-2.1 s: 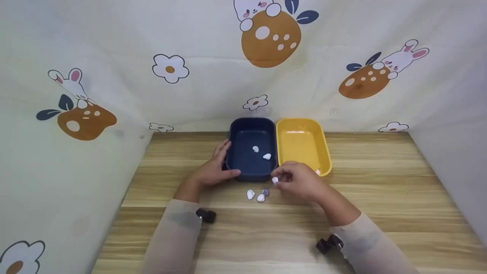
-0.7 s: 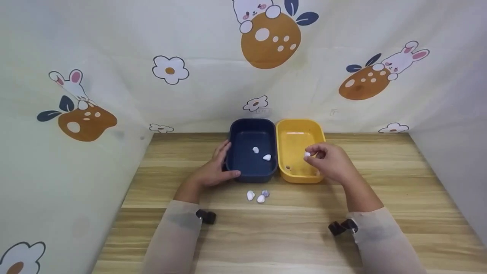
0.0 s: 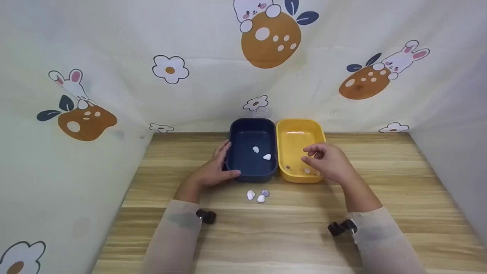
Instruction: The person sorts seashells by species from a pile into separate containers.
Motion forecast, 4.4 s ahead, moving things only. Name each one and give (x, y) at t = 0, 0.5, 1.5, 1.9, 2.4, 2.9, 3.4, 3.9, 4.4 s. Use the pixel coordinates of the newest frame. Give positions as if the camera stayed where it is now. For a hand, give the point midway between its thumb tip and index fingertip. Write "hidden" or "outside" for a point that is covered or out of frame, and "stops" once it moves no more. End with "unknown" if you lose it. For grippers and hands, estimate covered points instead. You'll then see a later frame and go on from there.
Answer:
purple round seashell: (266, 193) (266, 193) (266, 193) (265, 193) (267, 196) (268, 195) (270, 187) (287, 168) (303, 158)
right hand: (301, 158) (285, 169) (261, 191) (261, 197) (264, 200) (265, 199) (267, 191) (283, 173) (299, 162)

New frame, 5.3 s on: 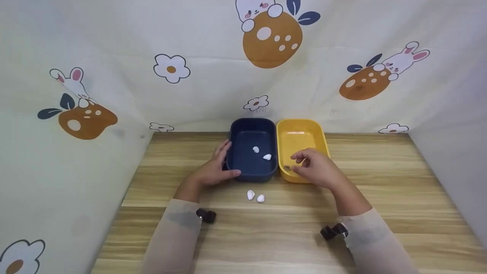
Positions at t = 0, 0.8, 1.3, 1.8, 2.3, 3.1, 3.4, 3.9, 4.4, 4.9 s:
white clam shell: (261, 199) (261, 199) (261, 199) (261, 198) (257, 199) (257, 197) (258, 191) (262, 173) (261, 160) (261, 166)
right hand: (289, 167) (257, 181) (256, 193) (257, 200) (257, 203) (256, 203) (255, 197) (259, 178) (257, 165) (258, 162)

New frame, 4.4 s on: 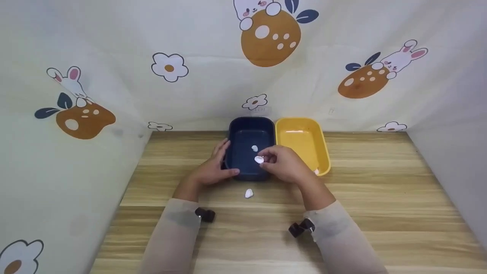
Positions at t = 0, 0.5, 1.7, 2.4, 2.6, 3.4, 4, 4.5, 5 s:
white clam shell: (249, 193) (249, 193) (249, 193) (249, 193) (248, 193) (249, 199) (250, 198) (254, 190) (266, 172)
right hand: (256, 163) (257, 161) (251, 178) (247, 193) (246, 196) (245, 201) (247, 203) (250, 194) (261, 176)

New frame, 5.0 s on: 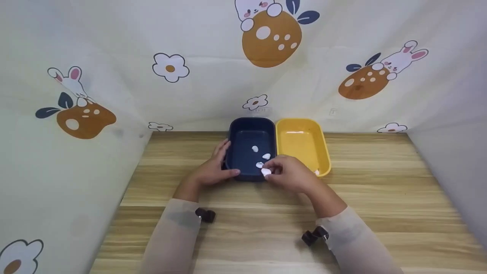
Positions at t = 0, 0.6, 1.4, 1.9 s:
white clam shell: (266, 172) (265, 160) (248, 159) (248, 159)
right hand: (262, 177) (261, 164) (257, 156) (260, 157)

